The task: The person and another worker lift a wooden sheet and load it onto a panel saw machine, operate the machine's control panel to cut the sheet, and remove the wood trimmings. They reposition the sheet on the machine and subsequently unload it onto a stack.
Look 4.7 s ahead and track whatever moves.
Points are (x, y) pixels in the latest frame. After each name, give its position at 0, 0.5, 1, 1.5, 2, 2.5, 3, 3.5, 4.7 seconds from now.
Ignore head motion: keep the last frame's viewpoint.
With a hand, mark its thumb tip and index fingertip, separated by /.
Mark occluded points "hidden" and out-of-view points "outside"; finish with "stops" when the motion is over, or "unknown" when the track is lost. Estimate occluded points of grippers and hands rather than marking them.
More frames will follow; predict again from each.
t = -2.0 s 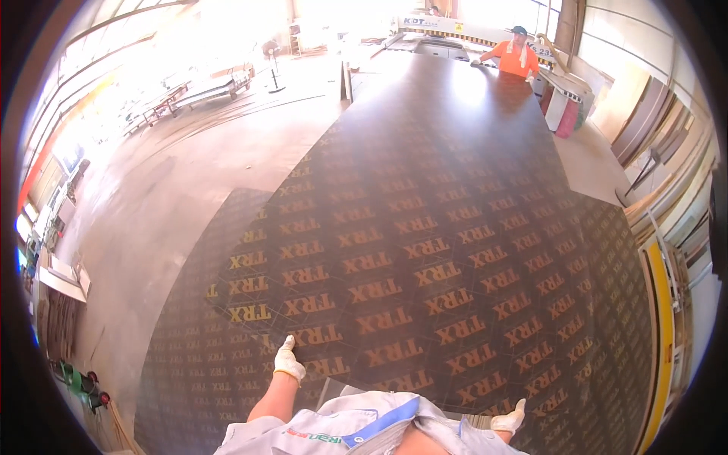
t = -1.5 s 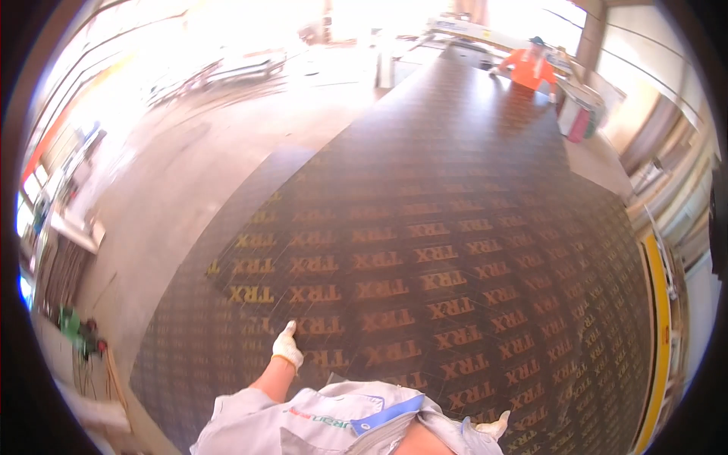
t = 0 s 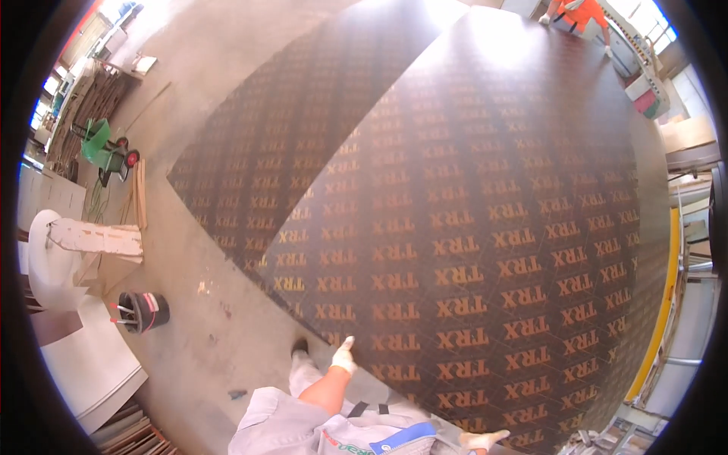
dark TRX-printed plywood sheet: (478, 171) (504, 216) (499, 251) (509, 274) (520, 309) (680, 308) stops
left hand: (352, 335)/(357, 335) (381, 377)/(383, 377) (430, 386)/(392, 393) (426, 379)/(398, 379) (412, 382)/(393, 393) (384, 402)/(361, 400) outside (609, 445)/(596, 430) (647, 417)/(641, 410)
right hand: (512, 422)/(490, 414) (486, 428)/(465, 412) (535, 412)/(543, 413) (531, 414)/(531, 414) (529, 418)/(533, 411) (518, 417)/(520, 411) outside (613, 437)/(606, 438) (619, 447)/(604, 448)

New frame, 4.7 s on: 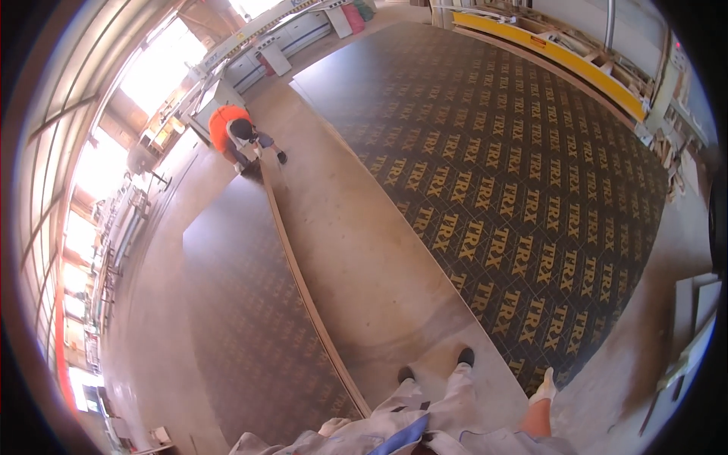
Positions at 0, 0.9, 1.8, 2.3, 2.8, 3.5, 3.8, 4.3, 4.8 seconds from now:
dark TRX-printed plywood sheet: (478, 159) (605, 181) (571, 156) (570, 144) (567, 145) (563, 152) (557, 154) (559, 158) (562, 162)
left hand: (353, 428)/(351, 424) (502, 427)/(498, 432) (535, 347)/(539, 342) (540, 347)/(549, 341) (545, 338)/(551, 335) (532, 342)/(531, 338) (532, 344)/(530, 338) (559, 333)/(566, 322) (551, 336)/(550, 328)
right hand: (551, 367)/(547, 375) (621, 362)/(621, 369) (650, 305)/(652, 304) (637, 305)/(632, 315) (643, 281)/(632, 285) (626, 292)/(615, 304) (624, 294)/(612, 308) stops

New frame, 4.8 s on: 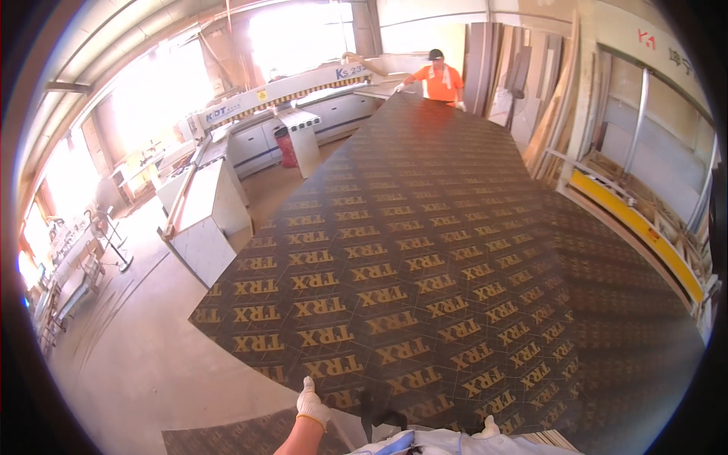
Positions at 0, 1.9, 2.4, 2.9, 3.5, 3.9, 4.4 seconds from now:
dark TRX-printed plywood sheet: (415, 222) (386, 201) (361, 184) (307, 165) (267, 177) (251, 185) (245, 190)
left hand: (305, 378)/(318, 377) (319, 340)/(331, 356) (295, 278)/(302, 282) (281, 268)/(287, 276) (224, 255)/(221, 255) (217, 250)/(205, 246) (213, 234)/(202, 233)
right hand: (486, 410)/(464, 420) (364, 377)/(349, 371) (411, 341)/(425, 343) (306, 274)/(303, 275) (213, 288)/(209, 284) (287, 244)/(283, 225) (299, 216)/(291, 207)

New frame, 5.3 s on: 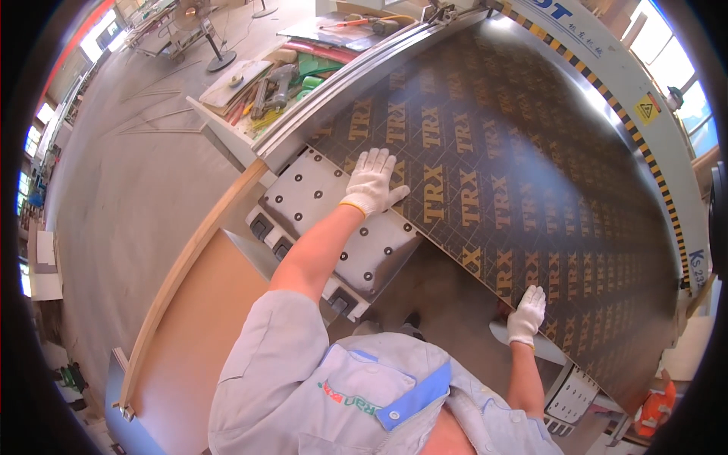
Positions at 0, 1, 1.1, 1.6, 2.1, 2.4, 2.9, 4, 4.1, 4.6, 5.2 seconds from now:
dark TRX-printed plywood sheet: (529, 182) (542, 201) (541, 201) (531, 191) (516, 184) (523, 164) (534, 167) (523, 154) (524, 152) (544, 162) (551, 160)
left hand: (406, 188)/(391, 153) (432, 247)/(434, 207) (453, 282)/(471, 247) (463, 278)/(477, 260) (455, 239)/(468, 216) (473, 29)/(470, 8) outside (506, 31)/(502, 16) (462, 6)/outside outside (686, 251)/(688, 228)
right hand: (521, 309)/(535, 286) (508, 316)/(514, 297) (506, 317)/(512, 297) (531, 344)/(522, 344) (529, 341)/(514, 335) (531, 347)/(521, 345) (518, 364)/(504, 377) (519, 364)/(503, 374) (523, 347)/(511, 358) (522, 356)/(509, 363) (535, 349)/(523, 348)

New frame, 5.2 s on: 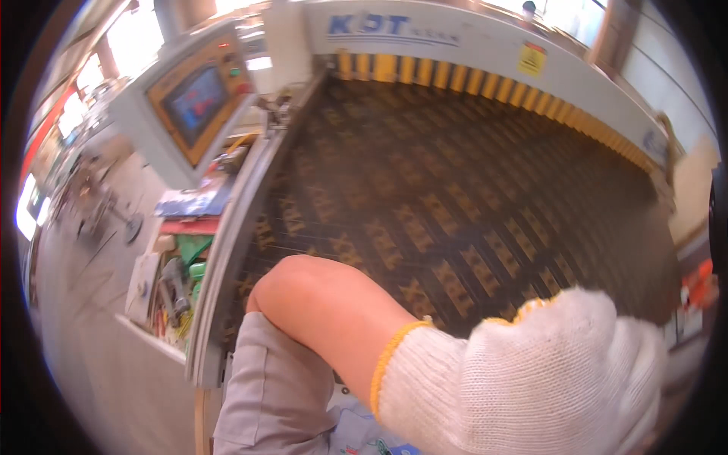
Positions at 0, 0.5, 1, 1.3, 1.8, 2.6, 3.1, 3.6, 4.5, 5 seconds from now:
dark TRX-printed plywood sheet: (449, 193) (530, 220) (575, 244) (580, 250) (575, 249) (578, 256) (577, 255) (522, 242) (466, 231) (470, 249)
left hand: (608, 401)/(613, 370) (583, 397)/(597, 383) (367, 322)/(346, 302) (343, 330)/(319, 312) (334, 324)/(311, 310) (338, 330)/(313, 315) (336, 331)/(311, 317) (346, 335)/(321, 317) unknown
right hand: (538, 365)/(527, 371) (515, 364)/(513, 370) (506, 379)/(500, 385) (539, 347)/(554, 327) (536, 343)/(554, 323) (535, 343)/(554, 322) (536, 343)/(554, 322) (539, 343)/(558, 323) (544, 338)/(560, 319) (544, 340)/(561, 322)

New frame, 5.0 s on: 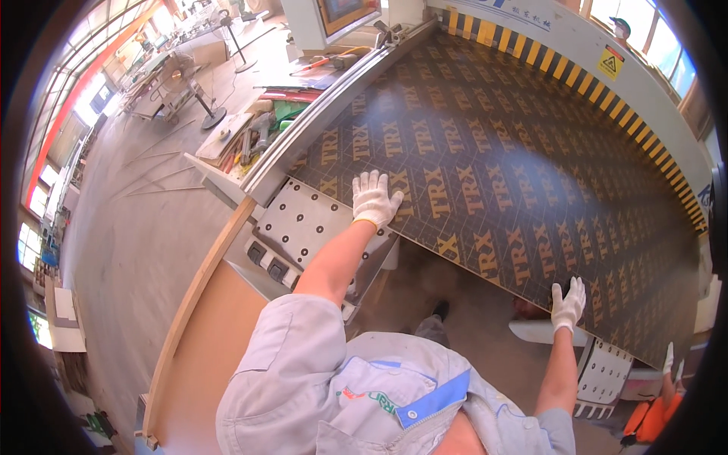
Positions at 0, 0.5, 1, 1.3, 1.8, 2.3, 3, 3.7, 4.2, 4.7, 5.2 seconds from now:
dark TRX-printed plywood sheet: (518, 154) (522, 161) (540, 176) (555, 185) (598, 195) (596, 187) (597, 192) (588, 178) (588, 180) (601, 189) (584, 177)
left hand: (398, 193)/(382, 173) (399, 192)/(381, 173) (630, 333)/(625, 324) unknown
right hand: (557, 287)/(576, 279) (557, 287)/(576, 278) (560, 296)/(578, 282) (545, 291)/(566, 276) (539, 321)/(562, 290) (576, 326)/(584, 304) (574, 326)/(585, 303) (575, 326)/(583, 305) (577, 323)/(583, 303) (571, 322)/(580, 303) (572, 319)/(582, 296)

